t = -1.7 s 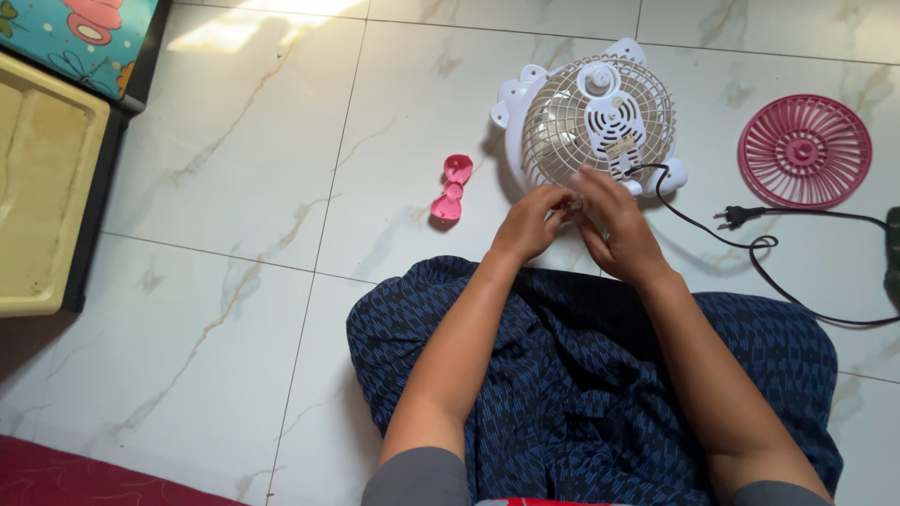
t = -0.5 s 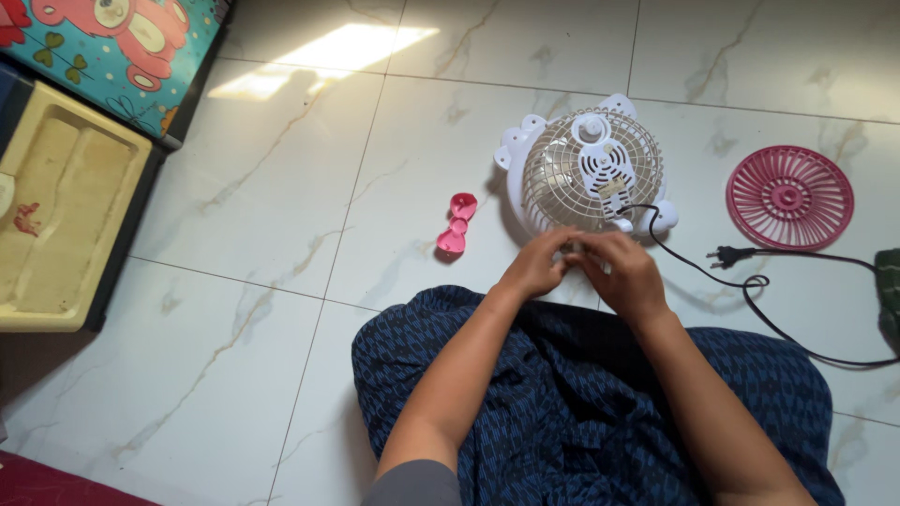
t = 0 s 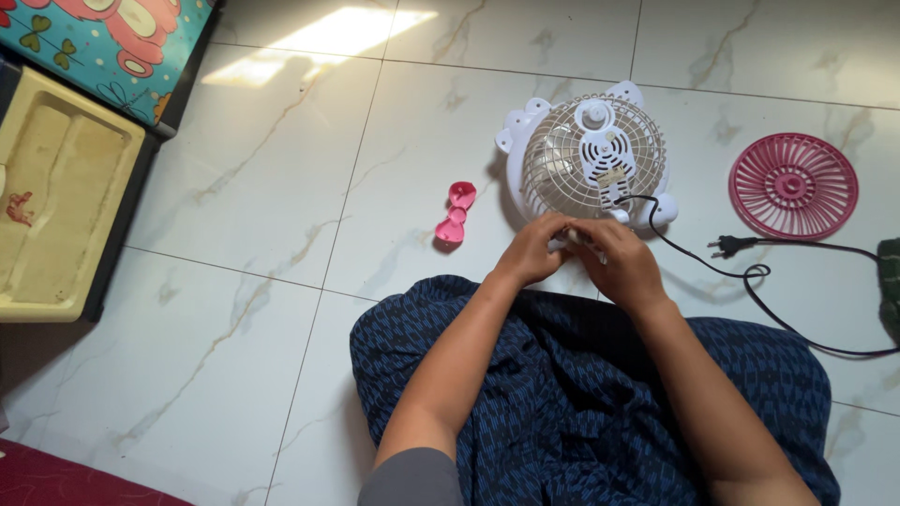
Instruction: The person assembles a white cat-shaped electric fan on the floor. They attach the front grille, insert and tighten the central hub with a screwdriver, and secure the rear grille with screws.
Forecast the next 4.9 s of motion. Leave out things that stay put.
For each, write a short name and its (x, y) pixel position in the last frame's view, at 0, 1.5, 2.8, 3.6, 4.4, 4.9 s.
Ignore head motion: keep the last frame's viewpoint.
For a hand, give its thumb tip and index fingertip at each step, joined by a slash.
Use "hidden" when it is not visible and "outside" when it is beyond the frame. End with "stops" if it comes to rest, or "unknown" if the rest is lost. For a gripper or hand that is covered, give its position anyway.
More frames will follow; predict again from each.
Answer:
right hand: (573, 250)/(577, 224) (563, 242)/(578, 222) (572, 247)/(597, 234) (576, 244)/(577, 217) (574, 249)/(578, 226) (579, 247)/(581, 229)

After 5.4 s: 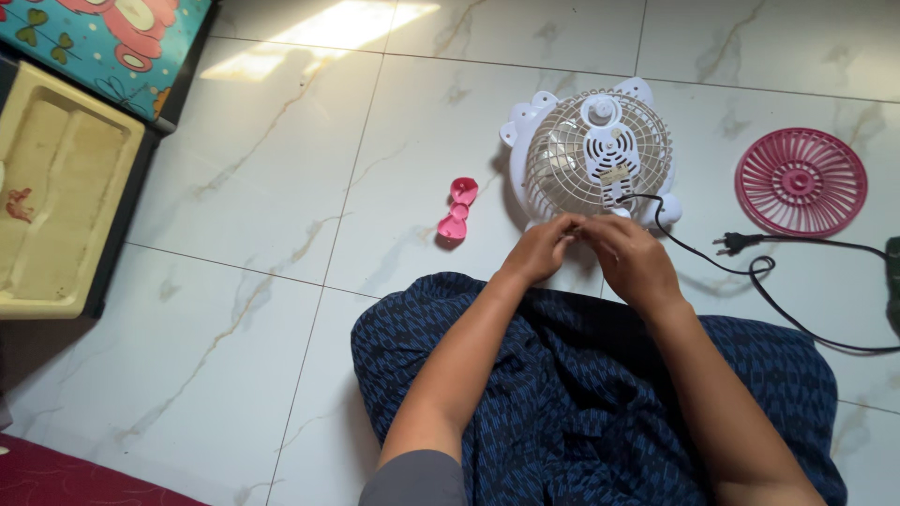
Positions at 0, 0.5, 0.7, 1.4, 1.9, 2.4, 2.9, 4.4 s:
left hand: (573, 241)/(583, 218) (573, 244)/(580, 220) (569, 241)/(583, 223) (558, 237)/(570, 201) (525, 233)/(513, 219) (531, 229)/(522, 212) (565, 238)/(566, 223) (563, 240)/(575, 214)
right hand: (580, 240)/(585, 219) (577, 239)/(586, 220) (573, 240)/(592, 216) (580, 238)/(586, 218) (580, 217)/(589, 210) (574, 242)/(585, 231) stops

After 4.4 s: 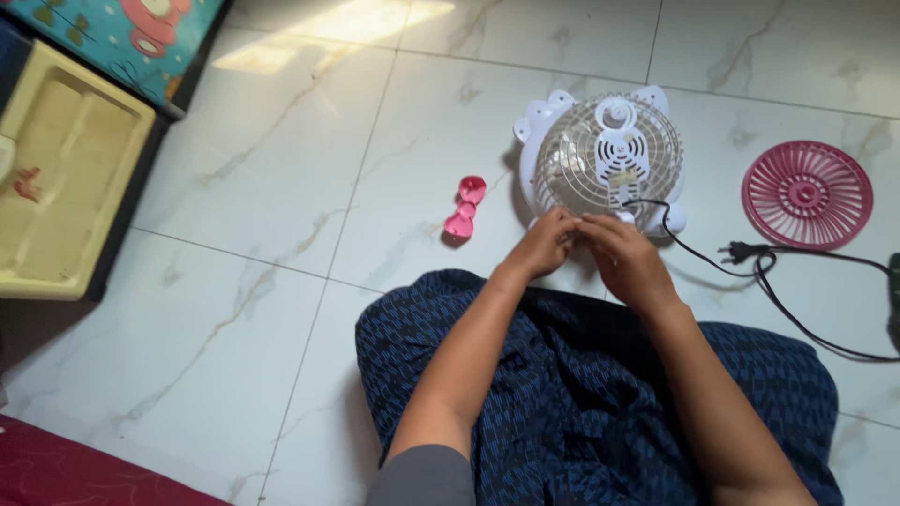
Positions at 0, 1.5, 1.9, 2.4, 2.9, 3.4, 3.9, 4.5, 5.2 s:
small screwdriver: (578, 229) (589, 222) (591, 224) (584, 227) (592, 218) (588, 231) (580, 236) stops
left hand: (573, 245)/(586, 220) (573, 243)/(581, 220) (572, 242)/(579, 217) (569, 243)/(582, 216) (532, 220)/(522, 217) (544, 238)/(531, 235) (544, 239)/(530, 235) (528, 241)/(520, 221) (541, 251)/(537, 235)
right hand: (582, 244)/(588, 222) (580, 232)/(600, 221) (575, 237)/(597, 222) (569, 236)/(591, 216) (603, 217)/(624, 219) (603, 234)/(613, 223) (587, 245)/(591, 230) (599, 253)/(581, 233) (571, 244)/(576, 217)

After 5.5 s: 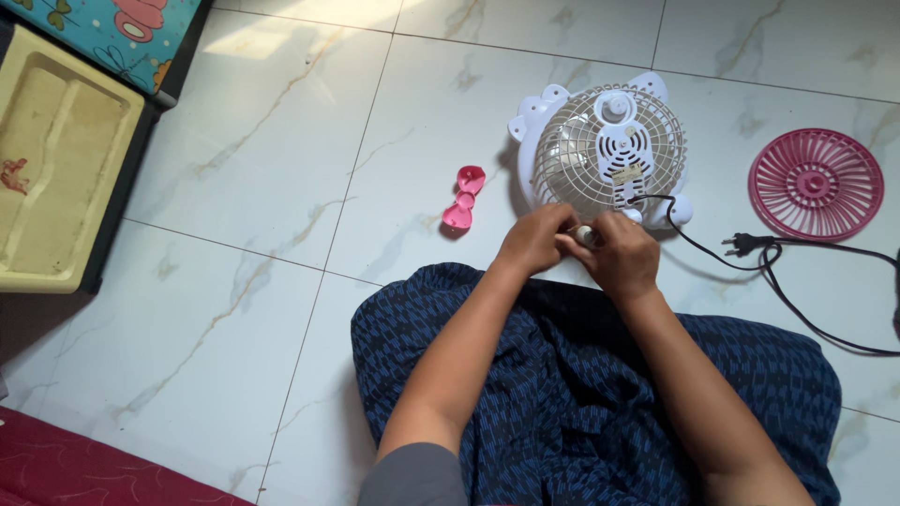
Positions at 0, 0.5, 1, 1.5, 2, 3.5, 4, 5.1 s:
small screwdriver: (584, 233) (566, 223) (573, 223) (572, 223) (569, 225) (564, 239) (590, 230) (571, 227)
left hand: (577, 248)/(570, 224) (562, 235)/(575, 218) (564, 234)/(578, 219) (564, 234)/(576, 220) (566, 233)/(577, 216) (532, 242)/(525, 224) (575, 245)/(573, 227) (568, 245)/(586, 216)
right hand: (560, 240)/(590, 227) (580, 237)/(567, 214) (577, 237)/(583, 203) (575, 233)/(586, 204) (575, 234)/(583, 207) (581, 261)/(567, 216) (573, 240)/(598, 221) (570, 235)/(575, 222)

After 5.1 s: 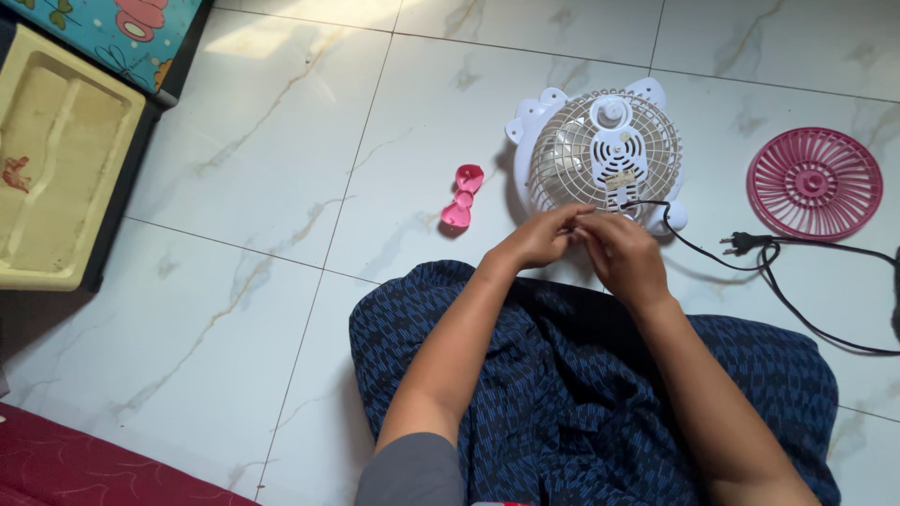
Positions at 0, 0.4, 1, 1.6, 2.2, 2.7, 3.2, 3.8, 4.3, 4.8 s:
white cat-shaped electric fan: (598, 156) (598, 156) (598, 156) (598, 156) (594, 159) (602, 167) (601, 173) (601, 183) stops
small screwdriver: (578, 228) (579, 230) (575, 231) (581, 226) (584, 227) (710, 226) (684, 234) (663, 250) (660, 258) (669, 255)
left hand: (575, 246)/(594, 217) (566, 238)/(588, 219) (570, 241)/(583, 224) (569, 240)/(587, 224) (548, 230)/(552, 210) (532, 231)/(517, 220) (578, 268)/(564, 254) (570, 275)/(557, 255) (592, 255)/(580, 242) (598, 263)/(595, 266)
right hand: (577, 236)/(582, 223) (586, 240)/(585, 210) (578, 244)/(576, 214) (587, 239)/(585, 210) (572, 235)/(599, 226) (775, 208)/(769, 221) (700, 215)/(713, 207) (658, 239)/(675, 223) (670, 245)/(685, 230) (674, 248)/(690, 233)

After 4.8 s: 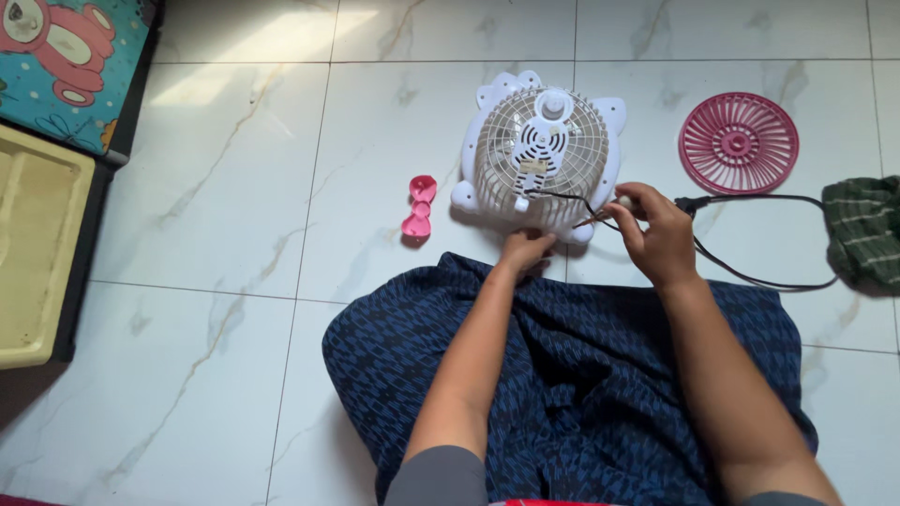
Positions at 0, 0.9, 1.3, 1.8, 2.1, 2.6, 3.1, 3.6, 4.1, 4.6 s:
small screwdriver: (605, 212) (599, 212) (592, 214) (588, 209) (586, 212) (585, 214) (593, 217) (581, 206) stops
left hand: (553, 235)/(552, 239) (560, 225)/(560, 233) (556, 228)/(555, 238) (559, 227)/(559, 238) (561, 227)/(560, 238) (561, 226)/(556, 234) (581, 240)/(563, 217) (567, 220)/(576, 202) (580, 226)/(579, 201) (567, 218)/(576, 194)
right hand: (608, 204)/(619, 188) (589, 216)/(601, 194) (603, 214)/(597, 180) (596, 220)/(588, 176) (591, 221)/(583, 179) (578, 225)/(574, 189) (563, 214)/(601, 212) (592, 215)/(582, 184) (576, 211)/(582, 190) (585, 215)/(577, 189)

